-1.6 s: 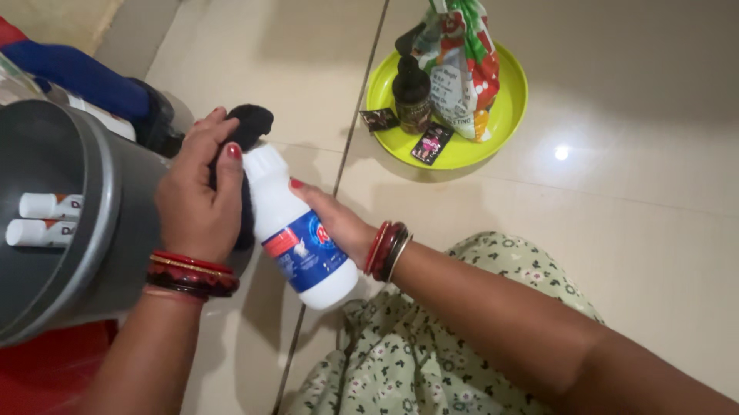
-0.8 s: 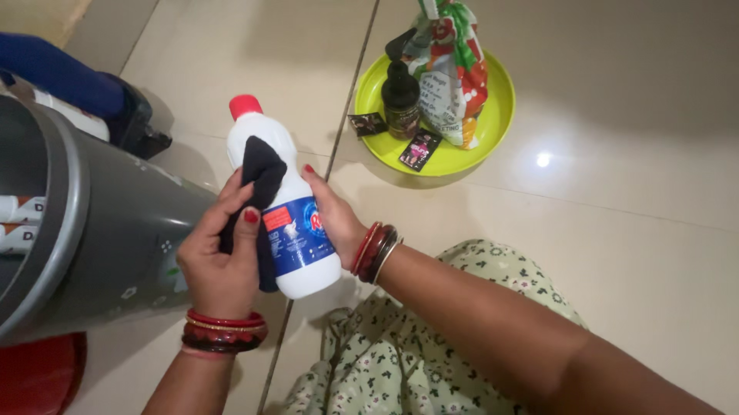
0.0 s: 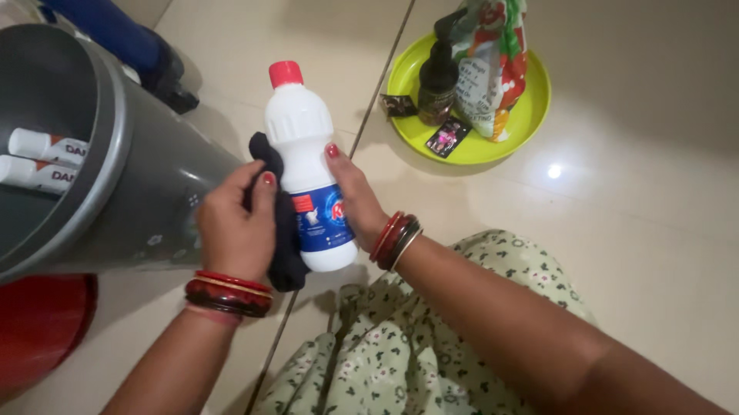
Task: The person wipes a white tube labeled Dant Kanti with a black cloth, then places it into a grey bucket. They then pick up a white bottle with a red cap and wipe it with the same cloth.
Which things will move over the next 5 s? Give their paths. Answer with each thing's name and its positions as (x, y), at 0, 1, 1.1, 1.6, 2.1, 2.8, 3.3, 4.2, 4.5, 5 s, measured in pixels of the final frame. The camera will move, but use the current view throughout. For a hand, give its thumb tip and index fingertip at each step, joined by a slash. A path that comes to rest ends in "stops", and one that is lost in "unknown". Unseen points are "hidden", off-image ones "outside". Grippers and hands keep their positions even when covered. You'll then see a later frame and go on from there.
white bottle with red cap: (307, 171) (290, 164) (290, 169) (303, 161) (311, 163) (315, 144) (296, 165) (293, 202) (299, 198) (269, 220)
black cloth: (279, 219) (279, 179) (278, 195) (279, 163) (287, 225) (321, 267) (300, 205) (260, 165) (304, 147) (205, 167)
left hand: (265, 174)/(256, 161) (303, 170)/(257, 159) (284, 153)/(253, 151) (307, 182)/(268, 161) (263, 152)/(284, 157) (273, 185)/(298, 178) (289, 179)/(265, 169) (247, 121)/(246, 95) (305, 182)/(305, 137) (198, 90)/(192, 97)
right hand: (331, 148)/(303, 155) (313, 149)/(293, 155) (311, 150)/(289, 152) (324, 152)/(314, 142) (312, 151)/(298, 149) (326, 140)/(309, 132) (318, 146)/(294, 154) (290, 175)/(285, 190) (308, 159)/(286, 174) (277, 191)/(269, 207)

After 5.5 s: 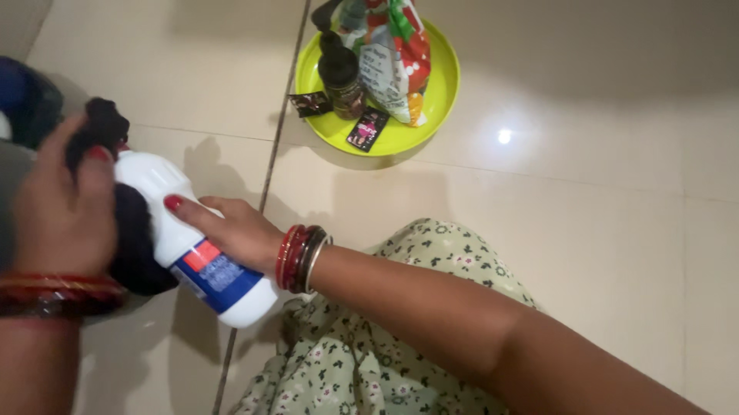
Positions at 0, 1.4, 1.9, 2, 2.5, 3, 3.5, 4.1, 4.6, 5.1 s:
white bottle with red cap: (192, 237) (196, 251) (190, 260) (191, 264) (232, 229) (212, 230) (213, 223) (196, 237) (210, 227) (192, 227)
black cloth: (127, 217) (61, 202) (82, 214) (72, 214) (187, 183) (165, 207) (113, 247) (141, 197) (157, 166) (139, 225)
left hand: (98, 155)/(90, 129) (65, 147)/(61, 130) (71, 147)/(77, 150) (57, 143)/(76, 150) (213, 208)/(197, 161) (182, 233)/(155, 207) (47, 190)/(57, 183) (96, 153)/(134, 156) (169, 179)/(114, 150) (87, 181)/(136, 176)
right hand: (177, 203)/(180, 225) (190, 193)/(157, 237) (177, 208)/(163, 243) (184, 201)/(158, 252) (229, 162)/(203, 193) (214, 165)/(177, 194) (214, 171)/(193, 213) (208, 179)/(173, 217) (203, 188)/(193, 213) (207, 175)/(177, 212)

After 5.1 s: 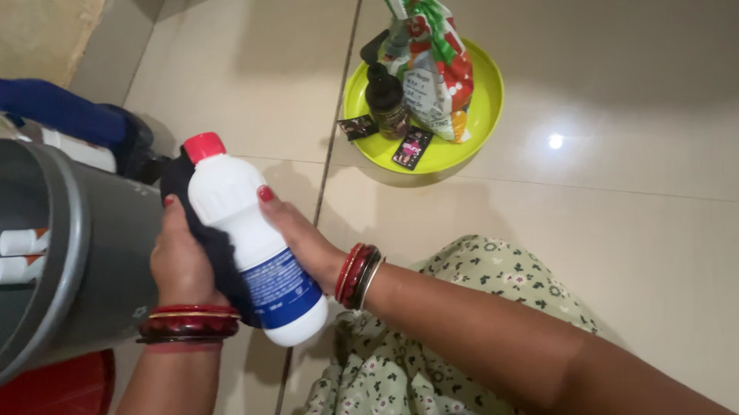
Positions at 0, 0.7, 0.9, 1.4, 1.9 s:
white bottle with red cap: (253, 240) (272, 242) (263, 259) (277, 243) (269, 251)
black cloth: (208, 240) (229, 231) (227, 278) (242, 188) (217, 239)
left hand: (168, 203)/(204, 197) (188, 188)/(218, 186) (203, 205)/(237, 199) (266, 205)/(214, 166) (182, 202)/(222, 197)
right hand: (265, 192)/(239, 227) (271, 188)/(238, 218) (259, 200)/(227, 231) (265, 198)/(244, 199) (282, 180)/(238, 214)

